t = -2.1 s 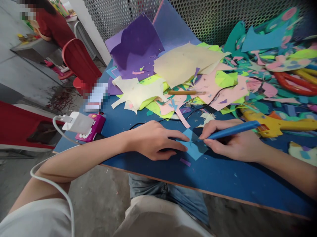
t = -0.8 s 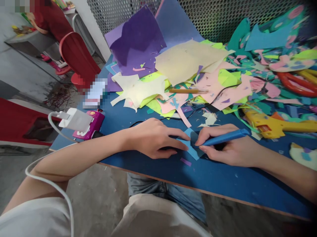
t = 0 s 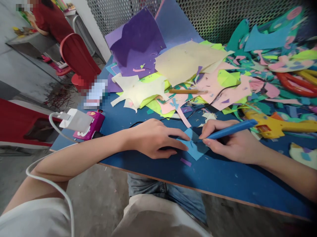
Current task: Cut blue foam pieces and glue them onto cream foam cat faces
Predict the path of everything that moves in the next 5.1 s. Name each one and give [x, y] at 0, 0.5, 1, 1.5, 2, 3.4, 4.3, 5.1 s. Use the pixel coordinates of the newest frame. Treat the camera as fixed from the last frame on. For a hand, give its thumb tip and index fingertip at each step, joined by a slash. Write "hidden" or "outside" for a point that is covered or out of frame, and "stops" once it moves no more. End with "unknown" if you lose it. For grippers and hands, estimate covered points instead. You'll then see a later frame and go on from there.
blue pen: [230, 130] [229, 131] [238, 125] [227, 137] [227, 136] [225, 138] [230, 134] [244, 124]
left hand: [174, 151]/[185, 149] [175, 152]/[186, 150] [175, 149]/[185, 149] [175, 148]/[185, 149] [174, 148]/[186, 149] [175, 148]/[186, 149] [175, 148]/[186, 149] [178, 142]/[181, 143]
right hand: [201, 140]/[204, 142] [201, 141]/[203, 143] [206, 134]/[207, 135] [200, 145]/[202, 148] [200, 145]/[202, 148] [200, 146]/[202, 149] [203, 142]/[205, 146] [211, 127]/[204, 125]

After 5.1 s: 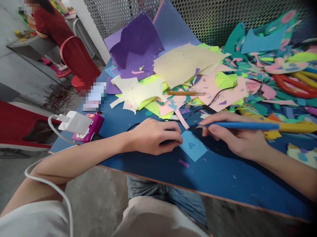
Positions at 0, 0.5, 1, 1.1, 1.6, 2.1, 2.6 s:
blue pen: [240, 125] [228, 135] [222, 143] [227, 142] [242, 118] [243, 122] [244, 123]
small blue foam square: [192, 145] [191, 145] [191, 147] [191, 144] [192, 122] [191, 122] [198, 123]
left hand: [176, 143]/[179, 145] [180, 145]/[177, 137] [182, 145]/[178, 136] [184, 143]/[181, 132] [185, 122]/[175, 126] [185, 122]/[176, 126] [184, 121]/[183, 120]
right hand: [209, 128]/[201, 127] [203, 140]/[208, 136] [198, 143]/[208, 139] [198, 140]/[211, 136] [215, 116]/[222, 113] [204, 119]/[222, 116] [207, 126]/[231, 118]

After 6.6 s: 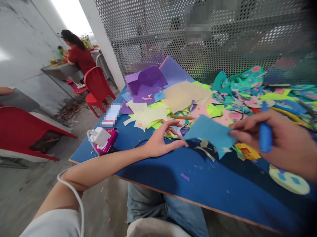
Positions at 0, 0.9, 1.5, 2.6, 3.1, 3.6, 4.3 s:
blue pen: [265, 132] [222, 145] [240, 142] [220, 153] [227, 151] [221, 160] [216, 164]
larger jagged blue foam piece: [212, 133] [191, 139] [195, 162] [188, 164] stops
left hand: [184, 143]/[181, 123] [181, 142]/[184, 145] [178, 157]/[185, 161] [175, 155]/[183, 159] [174, 155]/[182, 159] [174, 157]/[184, 164] [174, 157]/[184, 164]
right hand: [231, 135]/[248, 128] [204, 146]/[217, 145] [242, 134]/[215, 123] [193, 150]/[204, 157] [200, 147]/[214, 157] [192, 159]/[205, 165] [190, 160]/[205, 165]

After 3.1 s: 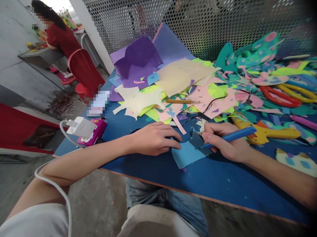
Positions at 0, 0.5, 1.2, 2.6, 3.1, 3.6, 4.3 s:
blue pen: [232, 137] [224, 147] [218, 152] [220, 148] [219, 148] [224, 145] [221, 144]
left hand: [169, 145]/[179, 148] [169, 146]/[180, 153] stops
right hand: [200, 133]/[215, 144] [190, 148]/[205, 154] [188, 149]/[204, 153] [189, 146]/[205, 151] [188, 145]/[204, 150] [191, 143]/[209, 150] [189, 143]/[204, 149]

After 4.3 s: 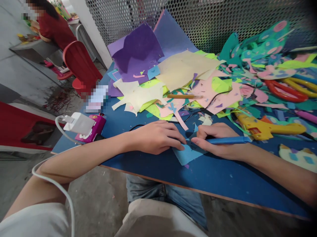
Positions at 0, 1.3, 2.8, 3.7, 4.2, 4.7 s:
blue pen: [225, 140] [222, 145] [238, 128] [257, 103] [271, 85] [254, 98]
larger jagged blue foam piece: [188, 149] [188, 149] [191, 146] [202, 114] [215, 83] [202, 100]
left hand: [171, 142]/[183, 150] [170, 142]/[182, 150] [184, 160]/[177, 138] [188, 118]/[179, 98] [202, 110]/[191, 110] [194, 107]/[181, 118]
right hand: [191, 139]/[207, 145] [189, 144]/[206, 149] [212, 114]/[202, 115] unknown

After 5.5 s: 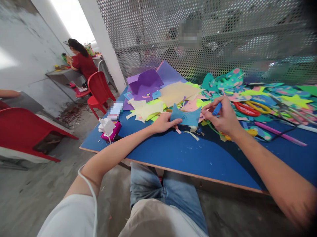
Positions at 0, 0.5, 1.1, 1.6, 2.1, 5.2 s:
blue pen: [217, 109] hidden hidden hidden [273, 120] [273, 120]
larger jagged blue foam piece: [186, 117] [185, 116] [183, 114] [180, 109] [179, 107] [170, 100]
left hand: [183, 120]/[176, 127] [183, 121]/[176, 123] [182, 118]/[175, 120] [179, 114]/[173, 117] [178, 111]/[172, 116] [170, 104]/[170, 109]

